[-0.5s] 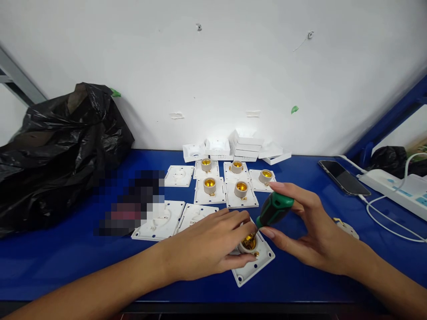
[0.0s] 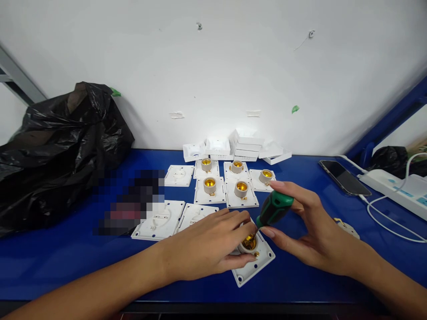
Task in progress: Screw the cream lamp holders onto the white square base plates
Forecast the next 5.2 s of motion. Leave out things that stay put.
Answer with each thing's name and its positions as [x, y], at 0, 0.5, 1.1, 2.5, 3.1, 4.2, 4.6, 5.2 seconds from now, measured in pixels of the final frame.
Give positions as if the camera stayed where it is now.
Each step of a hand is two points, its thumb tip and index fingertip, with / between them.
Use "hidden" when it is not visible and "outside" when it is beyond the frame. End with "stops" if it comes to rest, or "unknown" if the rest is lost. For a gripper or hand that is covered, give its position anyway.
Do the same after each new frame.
right hand: [269, 231]/[271, 184] [269, 231]/[271, 184] [269, 230]/[271, 183] [269, 229]/[272, 183] [272, 234]/[280, 192] [273, 234]/[289, 193] [272, 233]/[285, 190] [272, 233]/[283, 189]

